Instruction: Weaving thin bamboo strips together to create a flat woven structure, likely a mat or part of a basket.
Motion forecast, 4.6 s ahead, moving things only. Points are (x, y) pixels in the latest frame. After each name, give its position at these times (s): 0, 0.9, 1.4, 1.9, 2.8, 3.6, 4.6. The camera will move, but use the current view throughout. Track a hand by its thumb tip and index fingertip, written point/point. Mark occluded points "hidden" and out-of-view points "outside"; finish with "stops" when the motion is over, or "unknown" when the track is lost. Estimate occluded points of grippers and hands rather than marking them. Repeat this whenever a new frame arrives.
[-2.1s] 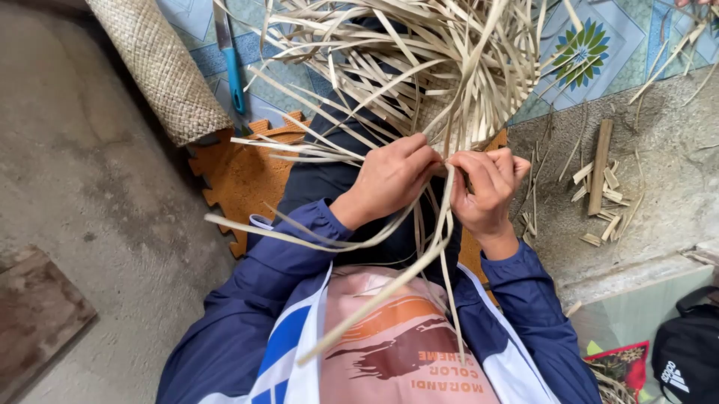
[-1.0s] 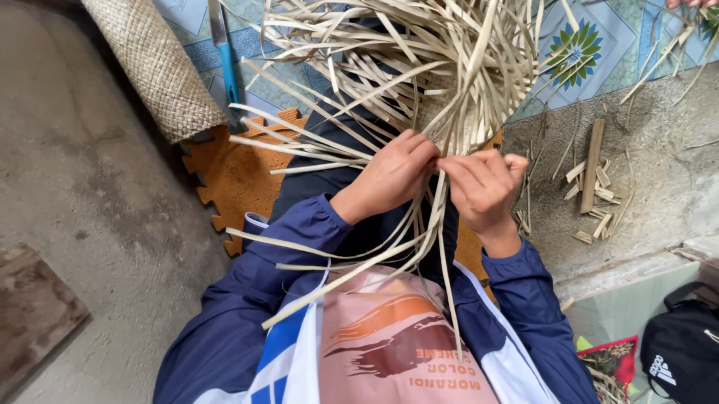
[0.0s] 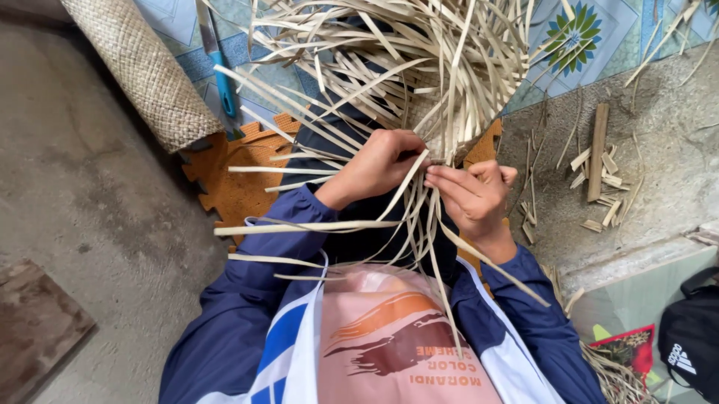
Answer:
left hand: (424, 160)/(425, 165) (431, 173)/(415, 182) (441, 182)/(419, 177) (438, 172)/(437, 173) (436, 174)/(420, 177) (433, 173)/(410, 182) (441, 176)/(431, 175)
right hand: (431, 178)/(425, 178) (435, 175)/(432, 177) (443, 153)/(453, 167) (445, 149)/(454, 149) (440, 187)/(441, 168) (440, 179)/(443, 178) (457, 141)/(464, 143)

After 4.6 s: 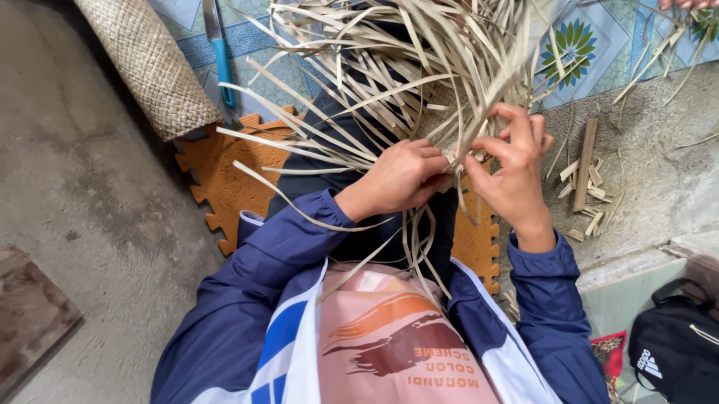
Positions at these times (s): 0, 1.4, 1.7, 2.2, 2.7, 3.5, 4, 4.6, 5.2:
left hand: (447, 180)/(436, 178) (443, 165)/(438, 160) (444, 171)/(431, 159) (448, 172)/(440, 148) (457, 171)/(458, 133) (448, 166)/(448, 130) (458, 175)/(449, 182) (428, 198)/(423, 181) (437, 166)/(424, 163)
right hand: (464, 146)/(470, 148) (442, 190)/(431, 185) (433, 189)/(429, 190) (465, 174)/(467, 172) (463, 172)/(468, 160) (456, 179)/(459, 180) (460, 175)/(459, 178) (449, 174)/(454, 175) (446, 169)/(453, 169)

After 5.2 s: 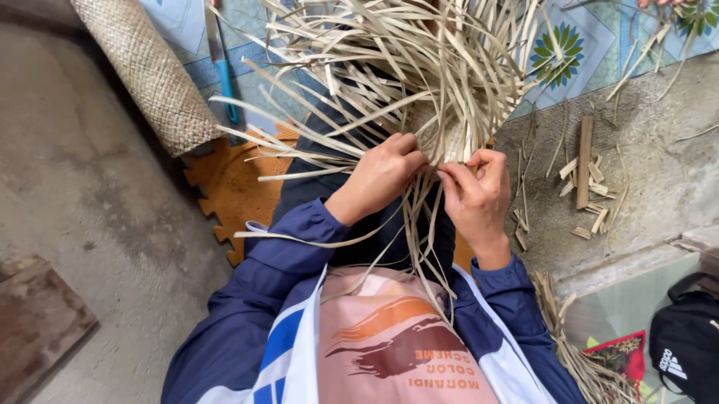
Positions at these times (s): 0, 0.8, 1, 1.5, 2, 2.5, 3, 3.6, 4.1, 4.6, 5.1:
partly woven bamboo strip basket: (438, 92) (441, 97) (438, 97) (444, 97) (444, 100) (443, 99) (445, 98) (440, 101) (439, 103) stops
left hand: (428, 167)/(415, 164) (427, 159)/(415, 168) (420, 166)/(411, 175) (426, 167)/(416, 169) (438, 172)/(421, 176) (437, 174)/(432, 173) (436, 171)/(427, 176) (440, 179)/(435, 180) (437, 182)/(431, 181) (432, 178)/(422, 185) (427, 187)/(424, 192)
right hand: (437, 168)/(445, 168) (428, 173)/(432, 182) (435, 171)/(427, 180) (434, 178)/(431, 172) (441, 168)/(439, 175) (441, 158)/(453, 155) (436, 184)/(436, 189) (445, 179)/(441, 178) (448, 170)/(448, 165) (442, 203)/(437, 203) (437, 188)/(440, 182)

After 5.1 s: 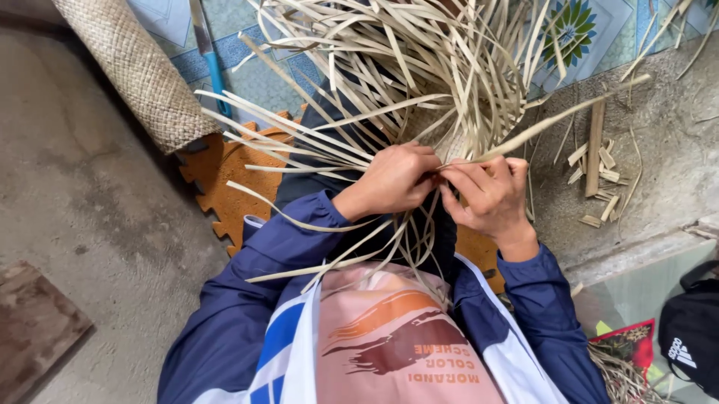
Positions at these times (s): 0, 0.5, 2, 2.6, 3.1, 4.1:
left hand: (430, 176)/(427, 181) (435, 177)/(424, 183) (435, 172)/(415, 182) (446, 180)/(434, 180) (403, 170)/(396, 154) (426, 163)/(415, 171)
right hand: (440, 178)/(443, 171) (446, 186)/(444, 182) (450, 183)/(450, 171) (442, 174)/(450, 175) (443, 170)/(448, 172) (426, 173)/(429, 183)

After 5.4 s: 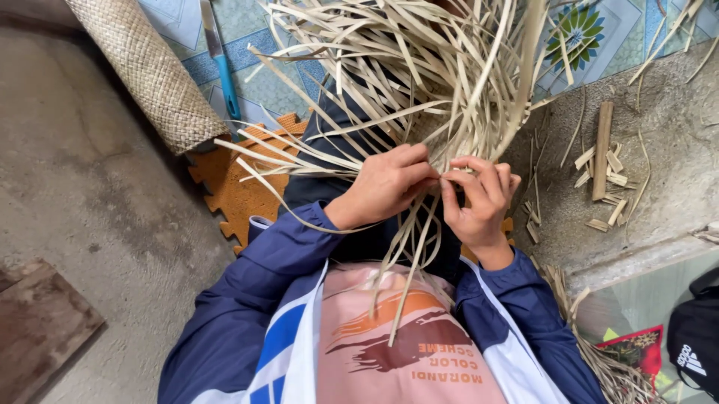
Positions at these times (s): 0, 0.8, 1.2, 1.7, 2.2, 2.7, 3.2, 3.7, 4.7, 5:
left hand: (436, 180)/(425, 181) (429, 170)/(425, 183) (434, 177)/(420, 188) (439, 189)/(428, 190) (442, 189)/(427, 196) (437, 190)/(420, 189) (446, 191)/(427, 180) (433, 180)/(427, 181) (423, 176)/(422, 169) (425, 175)/(426, 161)
right hand: (440, 172)/(443, 175) (445, 186)/(434, 188) (437, 188)/(441, 180) (440, 179)/(447, 182) (456, 170)/(462, 177) (434, 196)/(436, 194) (400, 210)/(398, 207) (440, 165)/(441, 158) (428, 180)/(426, 182) (426, 187)/(425, 183)

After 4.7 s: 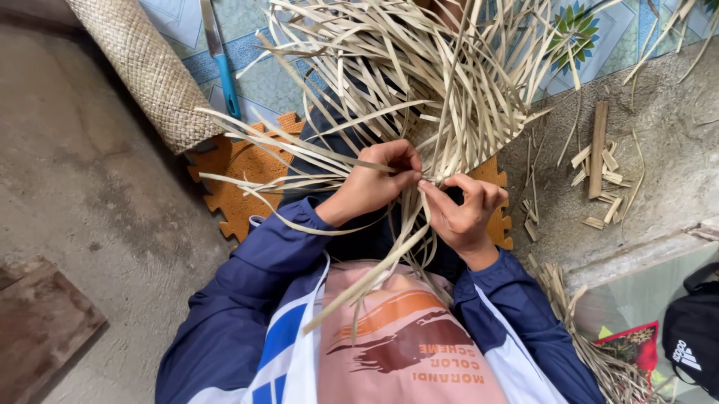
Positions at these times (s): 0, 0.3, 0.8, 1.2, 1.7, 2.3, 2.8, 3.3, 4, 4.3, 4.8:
left hand: (418, 179)/(417, 172) (419, 178)/(421, 165) (421, 181)/(420, 164) (422, 181)/(425, 172) (431, 185)/(434, 180) (431, 179)/(430, 182) (433, 185)/(422, 193) (433, 194)/(428, 194) (443, 193)/(429, 194) (442, 194)/(426, 193) (442, 194)/(433, 188)
right hand: (423, 183)/(421, 185) (421, 190)/(420, 186) (413, 199)/(423, 186) (418, 194)/(424, 188) (435, 177)/(430, 179) (438, 193)/(453, 187) (434, 198)/(457, 190) (440, 188)/(474, 167) (446, 164)/(456, 159) (440, 173)/(453, 173) (451, 194)/(450, 185)

